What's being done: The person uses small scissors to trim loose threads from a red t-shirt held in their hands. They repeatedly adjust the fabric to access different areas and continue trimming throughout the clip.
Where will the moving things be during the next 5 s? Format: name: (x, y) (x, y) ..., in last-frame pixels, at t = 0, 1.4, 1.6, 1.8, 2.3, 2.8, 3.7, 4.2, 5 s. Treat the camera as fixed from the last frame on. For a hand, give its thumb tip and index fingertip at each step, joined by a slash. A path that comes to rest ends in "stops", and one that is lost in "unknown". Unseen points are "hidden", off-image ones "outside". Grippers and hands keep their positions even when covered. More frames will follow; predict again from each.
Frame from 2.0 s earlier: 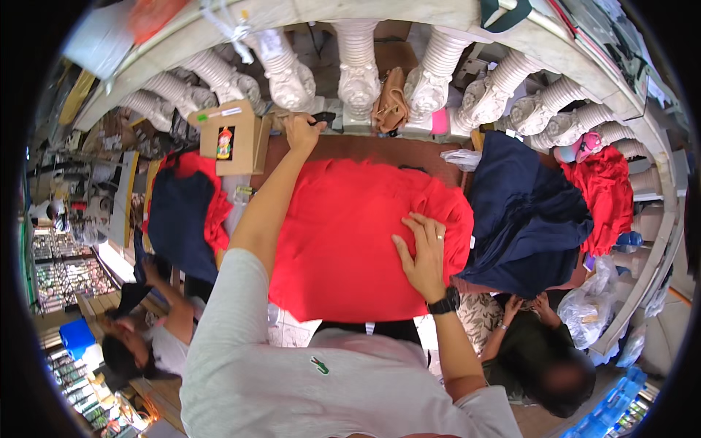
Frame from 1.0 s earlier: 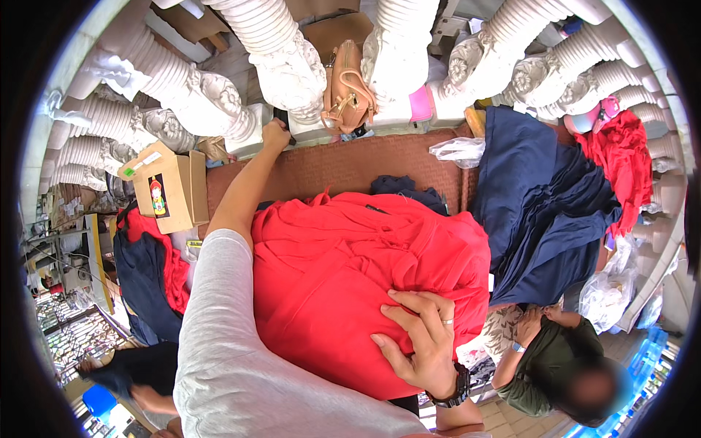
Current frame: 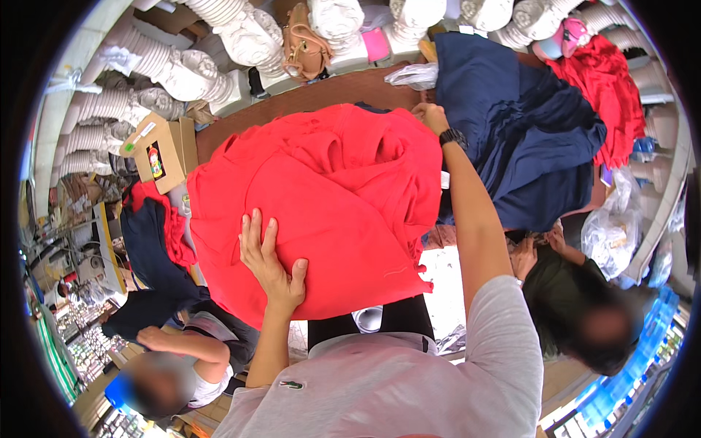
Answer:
red t-shirt: (318, 214) (291, 303) (296, 316) (307, 345) (380, 345) (308, 323) (303, 318) (303, 304) (301, 308)
small black thread scissors: hidden (449, 269) (457, 295) (437, 319) (621, 372) (465, 292) (401, 319) (413, 317) (412, 313)
left hand: (308, 257)/(271, 219) (291, 312)/(285, 315) (276, 316)/(275, 318) (216, 337)/(214, 338) (157, 413)/(161, 413) (353, 327)/(343, 329) (372, 315)/(358, 308) (358, 303)/(357, 299) (362, 307)/(360, 309)
right hand: (416, 113)/(417, 112) (416, 269)/(440, 256) (433, 288)/(442, 282) (408, 316)/(425, 311) (583, 401)/(625, 342) (437, 286)/(440, 271) (372, 313)/(380, 311) (397, 313)/(400, 304) (371, 306)/(368, 307)

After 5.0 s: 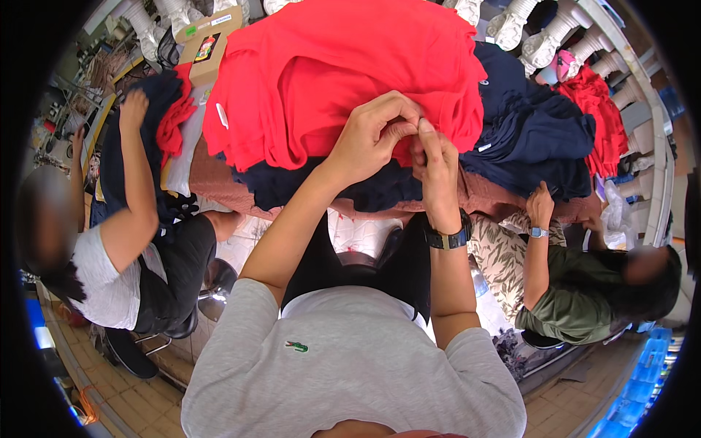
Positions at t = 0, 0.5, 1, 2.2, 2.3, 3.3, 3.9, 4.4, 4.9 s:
small black thread scissors: (475, 143) (474, 140) (479, 123) (483, 137) (479, 138) (428, 154) (432, 160) (466, 157) (479, 168)
left hand: (413, 129)/(410, 128) (418, 141)/(414, 114) (422, 125)/(411, 104) (432, 123)/(438, 105) (431, 121)/(438, 107) (422, 129)/(423, 131) (425, 136)/(423, 137) (427, 139)/(434, 127) (426, 129)/(427, 126)
right hand: (428, 122)/(413, 148) (440, 118)/(473, 107) (441, 102)/(451, 110) (455, 113)/(462, 141) (451, 113)/(459, 143) (442, 137)/(415, 155) (445, 138)/(425, 163) (459, 143)/(448, 151) (464, 142)/(464, 138)

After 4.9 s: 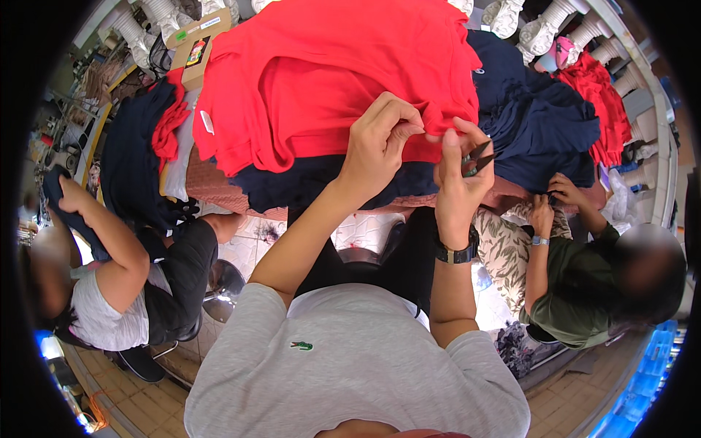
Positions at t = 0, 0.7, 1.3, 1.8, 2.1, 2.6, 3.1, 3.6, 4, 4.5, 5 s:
small black thread scissors: (474, 162) (426, 154) (427, 163) (423, 161) (440, 154) (466, 154) (478, 150) (476, 168) (459, 158) hidden hidden
left hand: (416, 123)/(417, 120) (408, 133)/(406, 130) (409, 128)/(410, 128) (410, 131)/(406, 134) (410, 134)/(406, 121) (425, 139)/(428, 120) (414, 129)/(412, 126) (413, 120)/(414, 124) (415, 136)/(413, 117) (406, 130)/(400, 133) (407, 141)/(406, 144)
right hand: (457, 136)/(457, 131) (437, 137)/(416, 165) (441, 141)/(414, 172) (430, 133)/(414, 165) (453, 131)/(431, 166) (437, 130)/(442, 121) (446, 126)/(446, 122) (454, 141)/(449, 145) (442, 143)/(434, 151) (425, 162)/(420, 178) (426, 143)/(404, 172)

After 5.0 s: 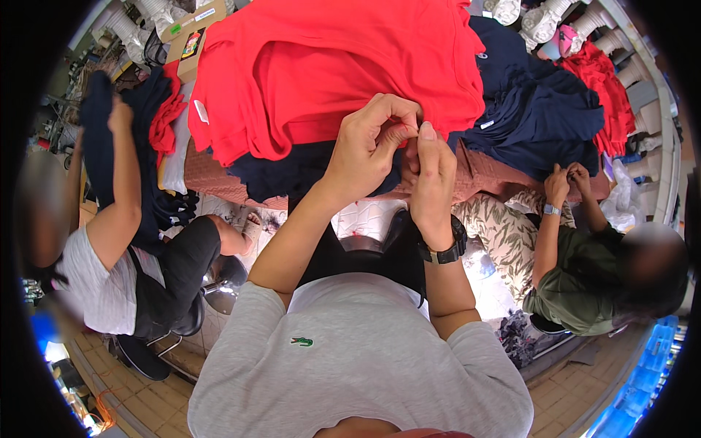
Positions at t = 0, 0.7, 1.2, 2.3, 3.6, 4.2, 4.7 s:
red t-shirt: (340, 66) (334, 63) (335, 56) (336, 63) (316, 75) (298, 75) (285, 70)
small black thread scissors: hidden (463, 124) (467, 122) (466, 147) hidden (358, 93) (354, 124)
left hand: (409, 125)/(408, 128) (417, 132)/(416, 114) (386, 106)/(380, 113) (401, 115)/(398, 91) (240, 165)/(238, 150) (262, 125)/(244, 102) (290, 105)/(286, 91)
right hand: (429, 127)/(407, 157) (441, 128)/(432, 92) (431, 106)/(435, 92) (423, 128)/(454, 107) (514, 89)/(537, 83) (305, 95)/(309, 89) (303, 120)/(312, 117)

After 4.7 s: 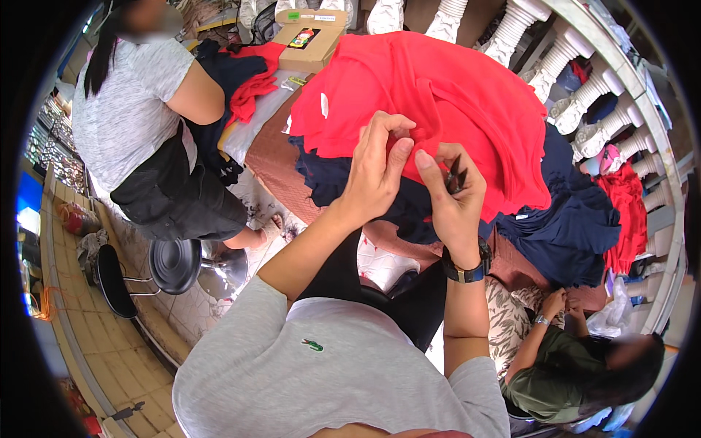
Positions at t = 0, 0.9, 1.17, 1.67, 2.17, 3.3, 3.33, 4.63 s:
red t-shirt: (422, 115) (429, 118) (426, 121) (428, 122) (425, 98) (439, 127) stops
small black thread scissors: (455, 177) (482, 174) (445, 201) (355, 80) hidden (508, 184) (508, 186) (459, 201)
left hand: (410, 141)/(411, 129) (389, 135)/(382, 143) (346, 146)/(359, 162) (354, 168)/(363, 174) (382, 38)/outside (367, 102)/(408, 95) (375, 102)/(411, 93) (424, 157)/(423, 148)
right hand: (421, 158)/(426, 159) (440, 152)/(455, 133) (402, 193)/(402, 185) (351, 89)/(366, 82) (499, 28)/(500, 28) (476, 172)/(488, 156) (478, 172)/(491, 156) (437, 186)/(450, 180)

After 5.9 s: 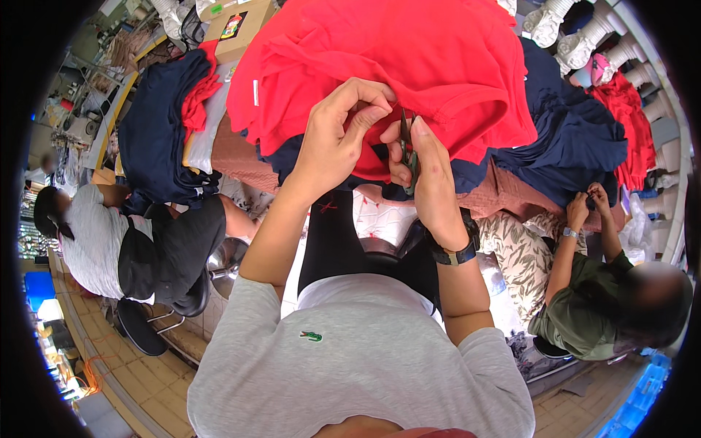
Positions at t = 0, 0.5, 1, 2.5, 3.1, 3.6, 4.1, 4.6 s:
red t-shirt: (383, 74) (379, 74) (377, 73) (377, 71) (373, 72) (375, 55) (379, 60) (380, 63)
small black thread scissors: (407, 148) (411, 132) (432, 123) (436, 116) (490, 111) (483, 116) (480, 125) (468, 151)
left hand: (381, 107)/(381, 108) (380, 109)/(380, 108) (378, 114)/(380, 113) (367, 121)/(369, 129) (376, 63)/(374, 53) (432, 92)/(442, 76) (434, 81)/(431, 81) (429, 92)/(425, 91)
right hand: (419, 122)/(388, 142) (417, 107)/(406, 143) (421, 124)/(418, 148) (447, 84)/(423, 121) (453, 90)/(466, 84) (440, 104)/(445, 87) (444, 109)/(440, 102) (480, 118)/(452, 111)

